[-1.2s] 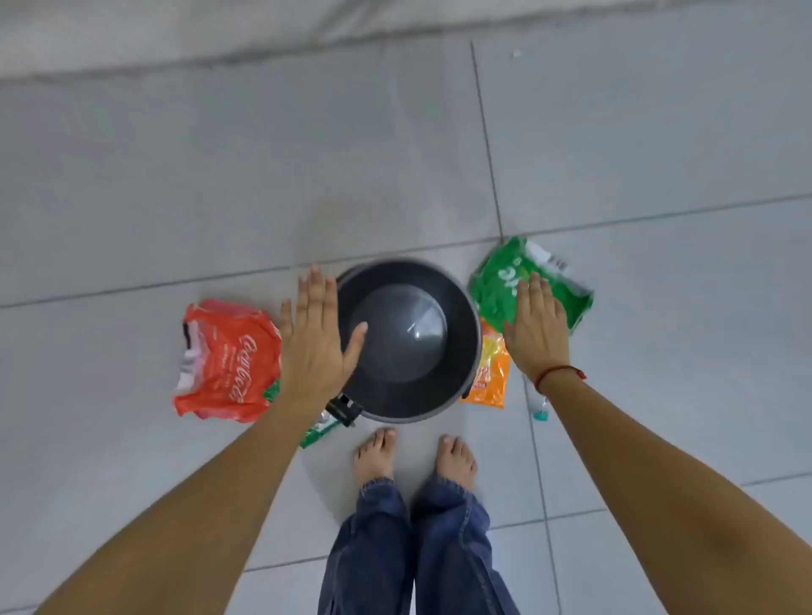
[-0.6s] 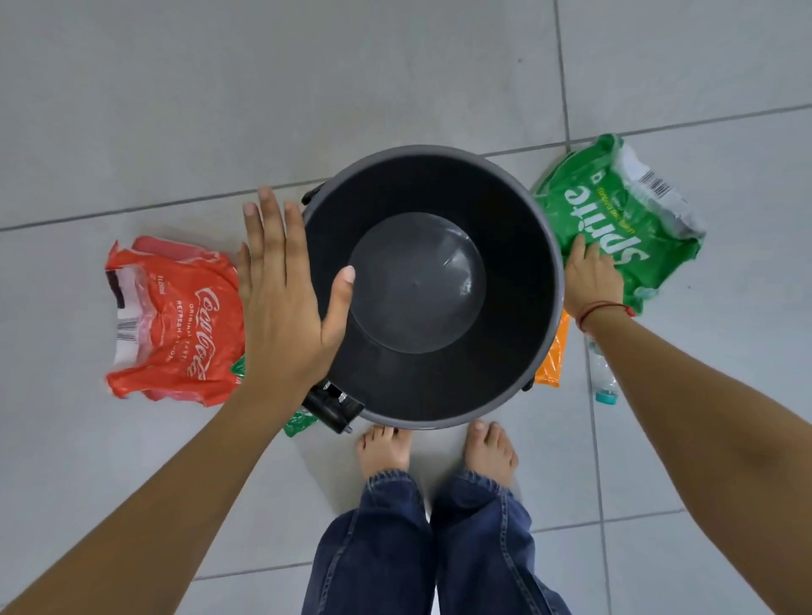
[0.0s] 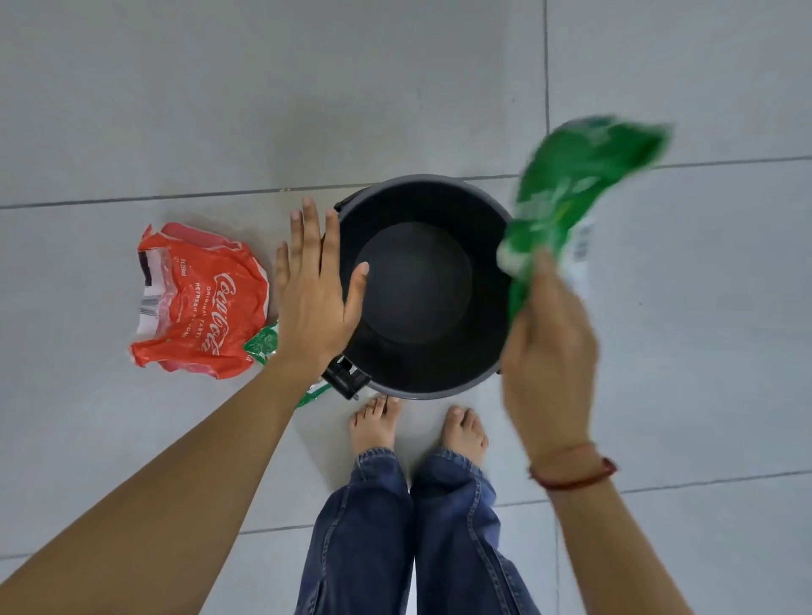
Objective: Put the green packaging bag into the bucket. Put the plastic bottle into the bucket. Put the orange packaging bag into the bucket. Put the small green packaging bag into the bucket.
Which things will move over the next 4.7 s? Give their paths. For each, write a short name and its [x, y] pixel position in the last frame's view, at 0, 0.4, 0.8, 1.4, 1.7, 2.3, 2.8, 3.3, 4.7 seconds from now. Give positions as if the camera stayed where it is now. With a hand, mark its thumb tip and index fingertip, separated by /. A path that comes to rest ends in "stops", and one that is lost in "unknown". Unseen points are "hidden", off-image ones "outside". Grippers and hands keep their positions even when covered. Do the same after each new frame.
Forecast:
green Sprite packaging bag: [567, 197] [435, 279] [421, 312] stops
clear plastic bottle with teal cap: [572, 362] [572, 362] [572, 362] [576, 307] [496, 255] [389, 287] stops
orange snack bag: [529, 339] [529, 339] [529, 339] [529, 339] [529, 339] [529, 339] [530, 333] [654, 221] [412, 312]
left hand: [362, 259]/[327, 209] [358, 258]/[326, 209] [361, 259]/[327, 211] [357, 251]/[323, 207] [356, 251]/[324, 207] [359, 251]/[328, 205] [359, 251]/[328, 204] [361, 251]/[331, 208] [388, 410]/[399, 420]
right hand: [534, 309]/[538, 244] [388, 314]/[375, 269] [438, 260]/[435, 235] [569, 285]/[587, 298] [464, 251]/[507, 231] [462, 243]/[474, 232] [525, 326]/[545, 326] [464, 403]/[466, 400] [465, 263]/[523, 213]

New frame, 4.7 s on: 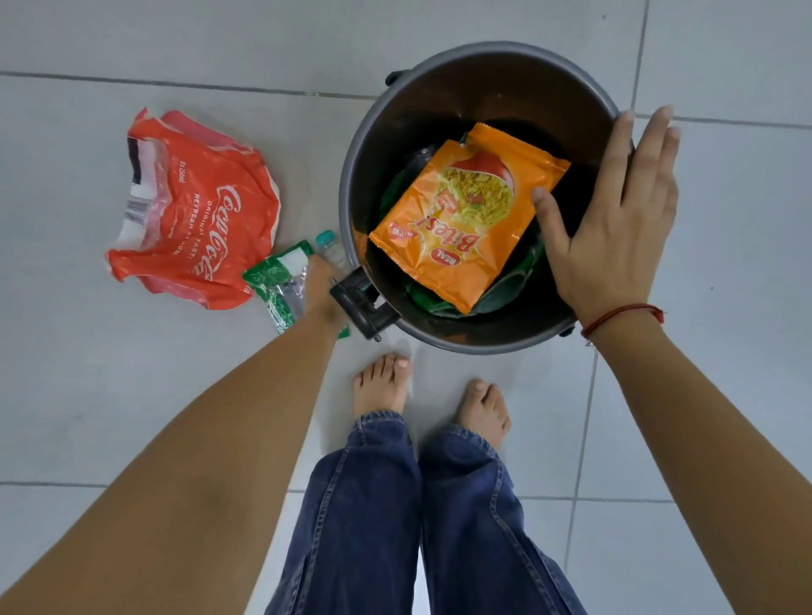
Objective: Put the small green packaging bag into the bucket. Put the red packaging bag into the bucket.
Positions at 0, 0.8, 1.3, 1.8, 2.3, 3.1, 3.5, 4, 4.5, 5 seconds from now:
clear plastic bottle with teal cap: [335, 254] [502, 204] [483, 194] [483, 194] [483, 194] [483, 194] [483, 194] [483, 194] hidden hidden
small green packet: [289, 292] [289, 292] [299, 300] [251, 252] [392, 249] [440, 222] [440, 222] [440, 222] [440, 222] hidden
red Coca-Cola packaging bag: [197, 212] [197, 212] [197, 212] [197, 212] [197, 212] [197, 212] [177, 204] [311, 174] [434, 158] [487, 190]
left hand: [403, 372]/[413, 386] [516, 252]/[501, 185] [384, 366]/[393, 371] [393, 381]/[401, 386] [469, 227]/[448, 141] [395, 370]/[396, 360] [379, 344]/[379, 342] [369, 285]/[362, 254] [464, 218]/[472, 233] [521, 220]/[503, 178]
right hand: [546, 177]/[638, 114] [581, 180]/[634, 119] [577, 175]/[635, 116] [573, 174]/[633, 118] [574, 175]/[633, 120] [578, 175]/[637, 121] [575, 174]/[637, 117] [577, 177]/[624, 124] [589, 174]/[628, 118] [585, 173]/[628, 121]

